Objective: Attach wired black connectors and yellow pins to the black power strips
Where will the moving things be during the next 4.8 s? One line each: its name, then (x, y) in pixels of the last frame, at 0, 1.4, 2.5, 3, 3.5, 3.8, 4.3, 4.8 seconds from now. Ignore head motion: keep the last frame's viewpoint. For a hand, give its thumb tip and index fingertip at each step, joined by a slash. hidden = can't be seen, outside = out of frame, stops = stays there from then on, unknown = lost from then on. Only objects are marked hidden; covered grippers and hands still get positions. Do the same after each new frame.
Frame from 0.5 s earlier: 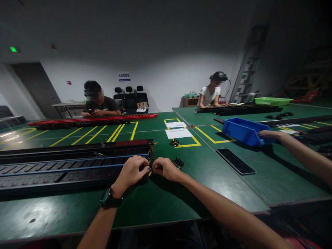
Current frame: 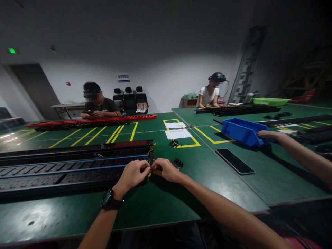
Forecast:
black wired connector: (177, 164) (162, 173) (156, 168) stops
left hand: (149, 168)/(149, 170) (155, 173)/(150, 173) (151, 174)/(150, 173) stops
right hand: (155, 172)/(153, 171) (167, 169)/(162, 168) (153, 175)/(156, 167) (153, 175)/(155, 168) (154, 176)/(155, 169) (157, 171)/(154, 166) (156, 171)/(154, 169) (155, 172)/(155, 170)

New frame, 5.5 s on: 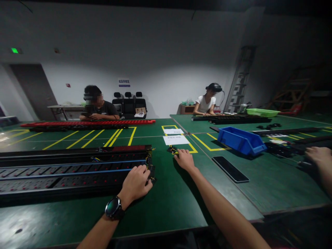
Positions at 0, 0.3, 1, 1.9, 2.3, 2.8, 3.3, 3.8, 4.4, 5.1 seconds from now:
yellow pin wire: (175, 151) (175, 153) (175, 153) (172, 157) (170, 158) (167, 165) (162, 164) (154, 150) (154, 151) (157, 151)
right hand: (175, 155)/(176, 150) (176, 155)/(177, 155) (178, 154)/(177, 156) (174, 158)/(172, 158) (173, 159)/(172, 159) (170, 165)/(169, 165) (165, 164)/(163, 165) (154, 153)/(153, 148) (155, 152)/(154, 147) (160, 148)/(160, 148)

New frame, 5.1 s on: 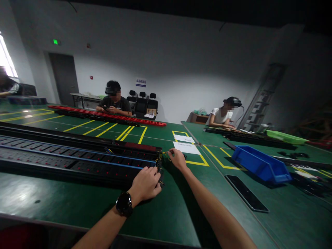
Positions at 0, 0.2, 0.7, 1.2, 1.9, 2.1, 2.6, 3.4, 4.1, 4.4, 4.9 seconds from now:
black wired connector: (184, 156) (182, 155) (183, 155) (170, 150) (169, 152) stops
yellow pin wire: (167, 154) (167, 156) (167, 156) (167, 156) hidden hidden hidden hidden (170, 160) stops
right hand: (171, 152)/(170, 152) (184, 154)/(181, 151) (181, 158)/(184, 151) (172, 153)/(170, 149) (169, 154)/(168, 151) (168, 154)/(167, 152) (166, 155)/(166, 153) (168, 158)/(170, 154) (175, 168)/(173, 166) stops

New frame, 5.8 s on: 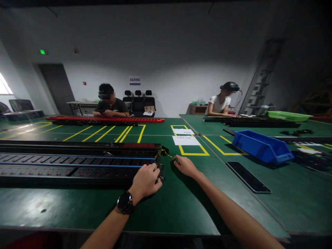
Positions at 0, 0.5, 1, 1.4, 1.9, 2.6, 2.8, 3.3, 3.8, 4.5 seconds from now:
black wired connector: (162, 170) (163, 171) (170, 176) (182, 156) (186, 156) (186, 156) (186, 156) (186, 156) (186, 156) (185, 158)
left hand: (158, 179)/(157, 177) (158, 179)/(157, 177) (164, 178)/(157, 177) (162, 177)/(157, 175) (159, 176)/(156, 173) (158, 172)/(156, 171) (158, 172)/(156, 173) (159, 173)/(156, 173) (158, 175)/(156, 175) (160, 174)/(156, 174)
right hand: (176, 162)/(174, 161) (167, 171)/(167, 170) (172, 174)/(172, 173) (185, 155)/(189, 162) (162, 166)/(160, 172) (159, 165)/(155, 174) (159, 165)/(156, 175) (168, 158)/(169, 164) (165, 163)/(161, 153) (183, 151)/(184, 156)

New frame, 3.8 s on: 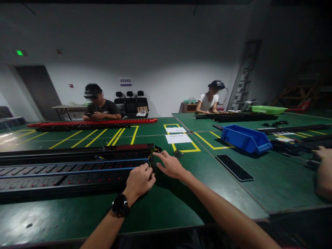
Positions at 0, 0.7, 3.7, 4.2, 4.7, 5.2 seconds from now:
flat black plastic cover: hidden hidden hidden (182, 159) (173, 146) (179, 151)
right hand: (158, 163)/(154, 153) (175, 150)/(177, 154) (214, 142)/(197, 174) (154, 155)/(152, 154) (177, 143)/(174, 141) unknown

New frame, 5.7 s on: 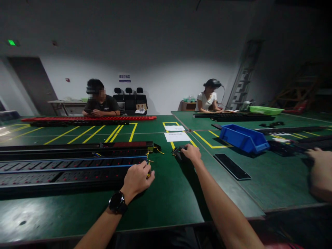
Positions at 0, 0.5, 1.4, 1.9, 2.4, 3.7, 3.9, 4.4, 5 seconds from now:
left hand: (153, 171)/(148, 173) (152, 171)/(148, 172) (152, 171)/(148, 172) (152, 171)/(148, 173) (152, 171)/(148, 172) (145, 162)/(145, 162) (145, 160)/(145, 161) (146, 159)/(146, 161) (148, 154)/(149, 156)
right hand: (183, 149)/(185, 148) (156, 154)/(155, 154) (152, 161)/(147, 162) (152, 160)/(147, 162) (152, 161)/(147, 161) (150, 163)/(146, 161) (151, 162)/(148, 160) (151, 159)/(151, 161) (150, 158)/(148, 155)

